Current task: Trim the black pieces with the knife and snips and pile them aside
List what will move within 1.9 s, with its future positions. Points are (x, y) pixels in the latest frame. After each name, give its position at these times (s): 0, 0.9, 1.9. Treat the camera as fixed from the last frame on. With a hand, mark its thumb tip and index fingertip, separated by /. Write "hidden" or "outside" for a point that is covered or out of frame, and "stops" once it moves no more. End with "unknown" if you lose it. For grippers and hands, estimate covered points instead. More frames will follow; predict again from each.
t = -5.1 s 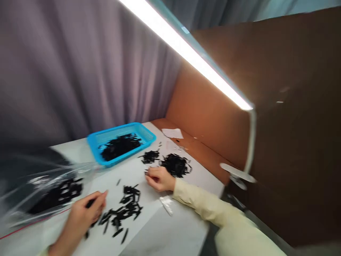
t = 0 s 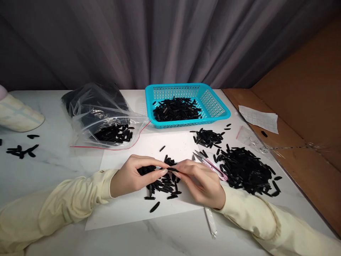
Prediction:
left hand: (163, 171)/(169, 168) (164, 170)/(168, 173) (164, 177)/(160, 184)
right hand: (178, 174)/(173, 172) (177, 179)/(172, 179) (165, 176)/(155, 182)

